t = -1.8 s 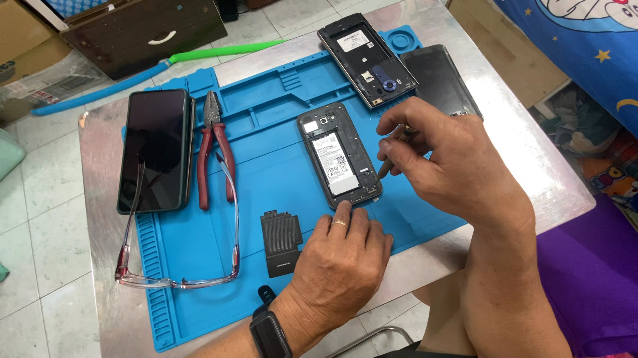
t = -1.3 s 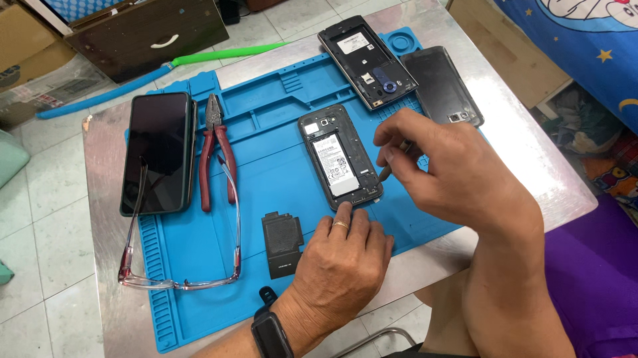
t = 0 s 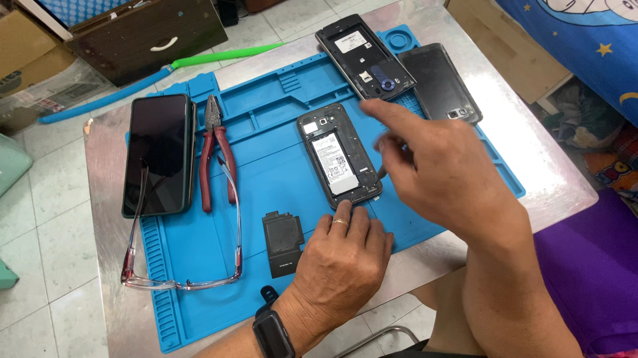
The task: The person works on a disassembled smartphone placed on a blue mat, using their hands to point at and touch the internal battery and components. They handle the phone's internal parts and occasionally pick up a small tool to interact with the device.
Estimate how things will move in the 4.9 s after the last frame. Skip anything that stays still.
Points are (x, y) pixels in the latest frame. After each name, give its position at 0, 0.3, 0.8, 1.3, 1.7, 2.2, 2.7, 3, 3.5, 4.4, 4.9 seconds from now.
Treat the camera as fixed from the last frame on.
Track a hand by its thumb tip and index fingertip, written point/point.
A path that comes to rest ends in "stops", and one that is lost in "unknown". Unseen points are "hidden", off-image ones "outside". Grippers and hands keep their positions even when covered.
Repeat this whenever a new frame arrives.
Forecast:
left hand: (386, 230)/(369, 232) (387, 229)/(369, 230) (387, 229)/(370, 227) (389, 231)/(371, 228) (388, 231)/(370, 229) (386, 226)/(369, 242) (389, 229)/(369, 222) (389, 231)/(371, 224) (375, 222)/(366, 231) (387, 216)/(373, 225) (385, 225)/(372, 226)
right hand: (386, 140)/(365, 106) (392, 143)/(363, 112) (382, 165)/(356, 103) (395, 160)/(366, 110) (376, 152)/(372, 94) (383, 146)/(380, 108) (391, 158)/(372, 131) (396, 162)/(357, 121) (376, 154)/(344, 102) (381, 145)/(361, 93) (380, 161)/(344, 131)

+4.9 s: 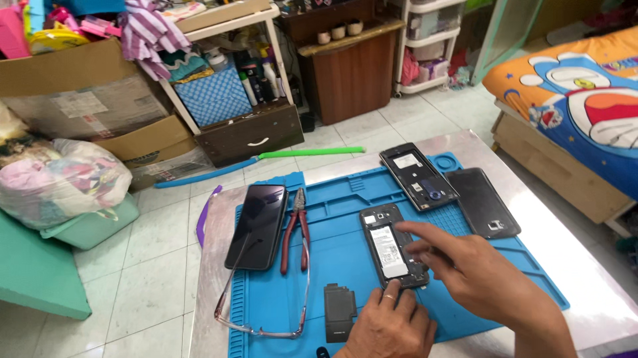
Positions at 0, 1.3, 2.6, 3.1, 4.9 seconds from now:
left hand: (428, 314)/(417, 313) (431, 319)/(416, 311) (458, 357)/(439, 335) (445, 324)/(427, 325) unknown
right hand: (423, 254)/(396, 227) (422, 252)/(401, 208) (450, 265)/(419, 228) (418, 250)/(401, 209) (434, 251)/(412, 211)

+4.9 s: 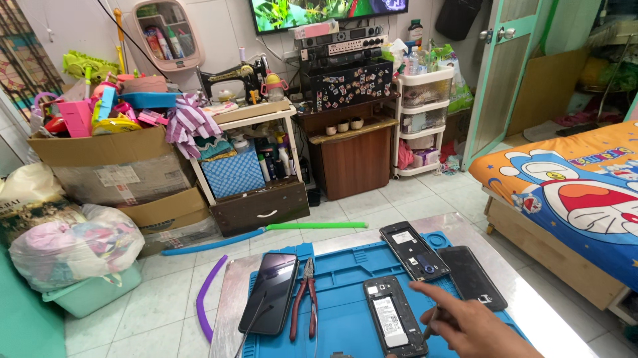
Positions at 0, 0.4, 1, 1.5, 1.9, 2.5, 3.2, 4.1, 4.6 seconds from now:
right hand: (432, 325)/(410, 285) (420, 316)/(408, 280) (403, 343)/(388, 287) (423, 309)/(417, 294) (428, 322)/(412, 291) (426, 312)/(417, 286) (425, 323)/(407, 279) (421, 319)/(410, 296) (416, 314)/(408, 287)

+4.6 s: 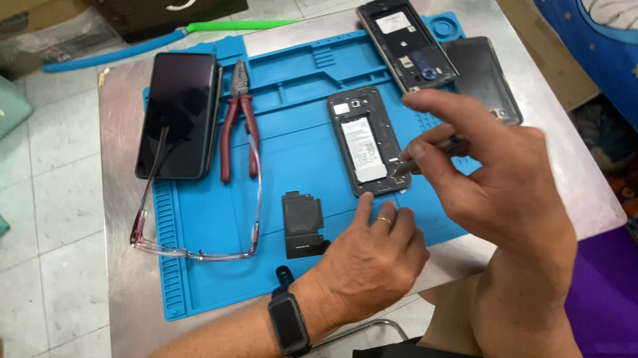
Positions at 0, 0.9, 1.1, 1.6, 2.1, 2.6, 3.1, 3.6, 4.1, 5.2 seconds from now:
small metal precision screwdriver: (431, 154) (409, 153) (400, 160) (402, 149) (412, 149) (401, 151) (413, 147) (399, 166) hidden hidden
left hand: (423, 242)/(406, 239) (410, 240)/(401, 242) (406, 239)/(407, 236) (407, 237)/(404, 241) (414, 239)/(404, 244) (409, 239)/(410, 238) (412, 237)/(400, 248) (416, 240)/(407, 242) (424, 244)/(419, 244) (419, 242)/(400, 240)
right hand: (419, 142)/(415, 97) (402, 150)/(388, 106) (392, 160)/(374, 121) (400, 145)/(384, 105) (384, 126)/(398, 122) (396, 159)/(371, 107) (381, 148)/(399, 95) (391, 164)/(363, 119) (370, 154)/(370, 96) (399, 158)/(371, 95)

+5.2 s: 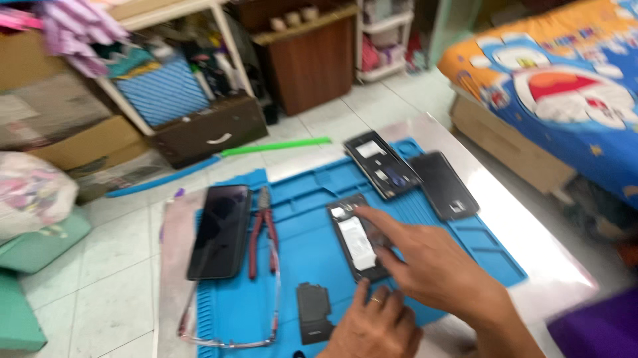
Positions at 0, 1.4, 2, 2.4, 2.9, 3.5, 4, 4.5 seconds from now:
small metal precision screwdriver: hidden (382, 244) (378, 239) (374, 237) stops
left hand: (417, 322)/(401, 321) (417, 326)/(400, 319) (416, 326)/(402, 319) (416, 325)/(401, 320) (416, 325)/(400, 317) (441, 344)/(427, 324) (428, 330)/(412, 321) (427, 330)/(410, 322)
right hand: (382, 250)/(355, 207) (375, 237)/(362, 210) (369, 239)/(351, 201) (364, 243)/(348, 204) stops

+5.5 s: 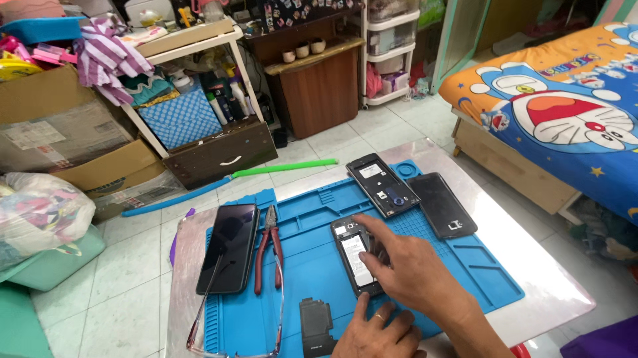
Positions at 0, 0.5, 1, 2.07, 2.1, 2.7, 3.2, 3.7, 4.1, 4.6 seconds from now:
small metal precision screwdriver: (374, 249) (372, 250) (379, 246) (371, 262) (371, 262) (369, 262) (368, 264) (370, 263) (364, 273) hidden
left hand: (428, 344)/(412, 337) (426, 344)/(411, 336) (426, 351)/(413, 334) (411, 340)/(404, 337) (410, 340)/(404, 337) (412, 341)/(406, 335) (411, 342)/(409, 335) (414, 339)/(407, 334) (409, 342)/(412, 339) (403, 338)/(408, 336)
right hand: (364, 257)/(355, 217) (363, 261)/(350, 220) (369, 257)/(363, 220) (368, 263)/(361, 243) (368, 263)/(362, 244) (367, 264)/(360, 245) (364, 265)/(358, 246) (375, 264)/(357, 245) (367, 278)/(342, 260) (366, 266)/(347, 245)

